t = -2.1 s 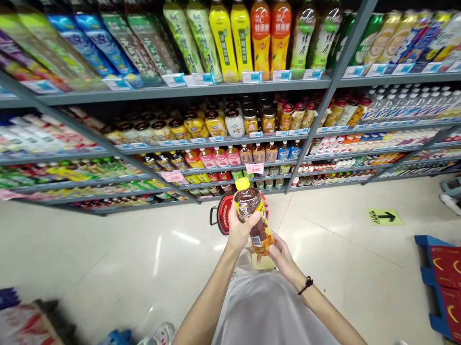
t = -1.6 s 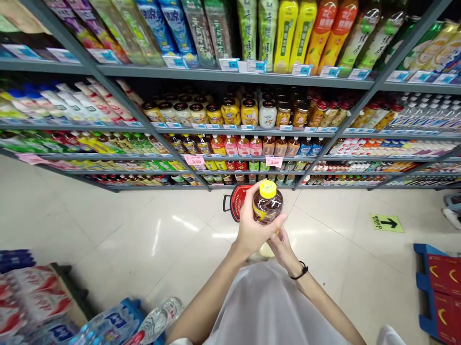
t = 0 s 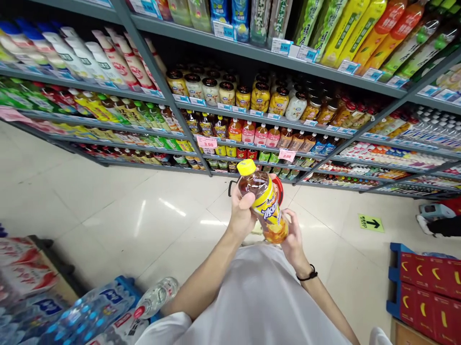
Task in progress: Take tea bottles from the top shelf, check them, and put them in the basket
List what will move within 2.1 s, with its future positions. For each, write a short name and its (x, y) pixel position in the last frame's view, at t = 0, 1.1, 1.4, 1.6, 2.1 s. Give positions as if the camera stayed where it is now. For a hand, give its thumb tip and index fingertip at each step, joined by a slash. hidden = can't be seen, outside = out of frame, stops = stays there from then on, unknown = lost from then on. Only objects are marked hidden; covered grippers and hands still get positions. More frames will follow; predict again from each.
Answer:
iced tea bottle with yellow cap: (264, 202) (246, 216) (247, 206) (243, 202) (234, 197)
left hand: (254, 193)/(261, 169) (230, 226)/(257, 194) (246, 193)/(255, 177) (238, 179)/(251, 174) (217, 175)/(238, 173)
right hand: (287, 234)/(281, 213) (250, 247)/(253, 221) (260, 252)/(249, 231) (266, 233)/(245, 229) (245, 237)/(255, 221)

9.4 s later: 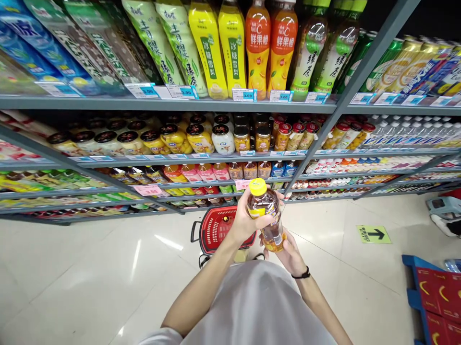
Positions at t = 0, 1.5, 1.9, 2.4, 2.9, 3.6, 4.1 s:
iced tea bottle with yellow cap: hidden (254, 256) (255, 250) (274, 243) (276, 233) (272, 239) (265, 229)
left hand: (274, 220)/(268, 190) (245, 195)/(253, 189) (241, 193)/(251, 191) (249, 195)/(257, 194) (252, 192)/(256, 193) (245, 209)/(258, 204) (248, 237)/(249, 227)
right hand: (284, 241)/(268, 230) (271, 252)/(290, 238) (266, 255)/(284, 238) (291, 232)/(270, 255) (281, 240)/(277, 231) (281, 234)/(271, 270) (273, 239)/(257, 259)

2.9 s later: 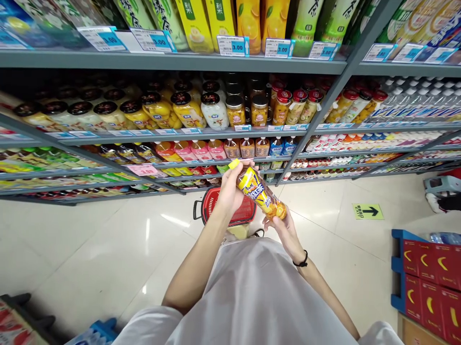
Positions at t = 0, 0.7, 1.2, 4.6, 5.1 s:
iced tea bottle with yellow cap: (259, 192) (256, 203) (253, 214) hidden (235, 197)
left hand: (244, 164)/(249, 165) (236, 180)/(251, 177) (243, 212)/(244, 202) unknown
right hand: (277, 214)/(273, 205) (277, 209)/(267, 241) (269, 214)/(254, 233) unknown

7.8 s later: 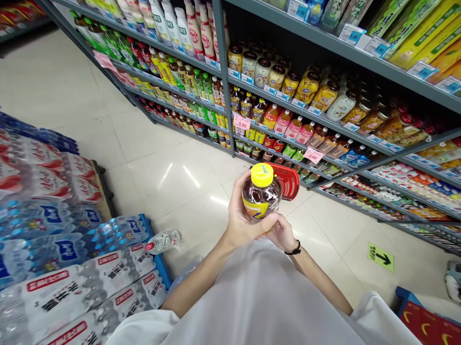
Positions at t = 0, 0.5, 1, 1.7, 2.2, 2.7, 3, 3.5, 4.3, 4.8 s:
iced tea bottle with yellow cap: (261, 196) (256, 202) (245, 210) (250, 219) (257, 242) (290, 301) (297, 316) (308, 317) (289, 185) (285, 177)
left hand: (277, 217)/(252, 174) (272, 225)/(248, 178) (257, 232)/(240, 184) (262, 243)/(246, 193) (277, 284)/(253, 219) outside/(310, 289) outside/(299, 300) outside/(321, 293) (301, 192)/(304, 164) (288, 165)/(286, 164)
right hand: (270, 212)/(255, 215) (267, 218)/(260, 231) (262, 226)/(251, 231) (266, 237)/(247, 239) (271, 256)/(252, 272) (312, 316)/(292, 285) (301, 332)/(317, 298) (333, 337)/(302, 290) (282, 206)/(303, 203) (282, 194)/(289, 183)

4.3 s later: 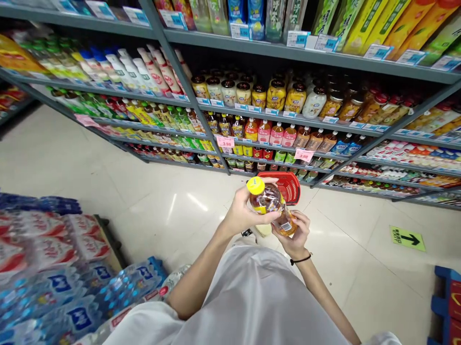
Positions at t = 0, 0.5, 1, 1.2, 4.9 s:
iced tea bottle with yellow cap: (272, 206) (272, 192) (289, 183) (285, 182) (296, 132)
left hand: (280, 216)/(276, 183) (272, 178)/(272, 176) (287, 180)/(284, 178) (288, 180)/(284, 178) (291, 103)/(293, 114)
right hand: (274, 225)/(292, 219) (277, 207)/(281, 193) (306, 210)/(306, 205) (317, 222)/(316, 224) (323, 81)/(333, 68)

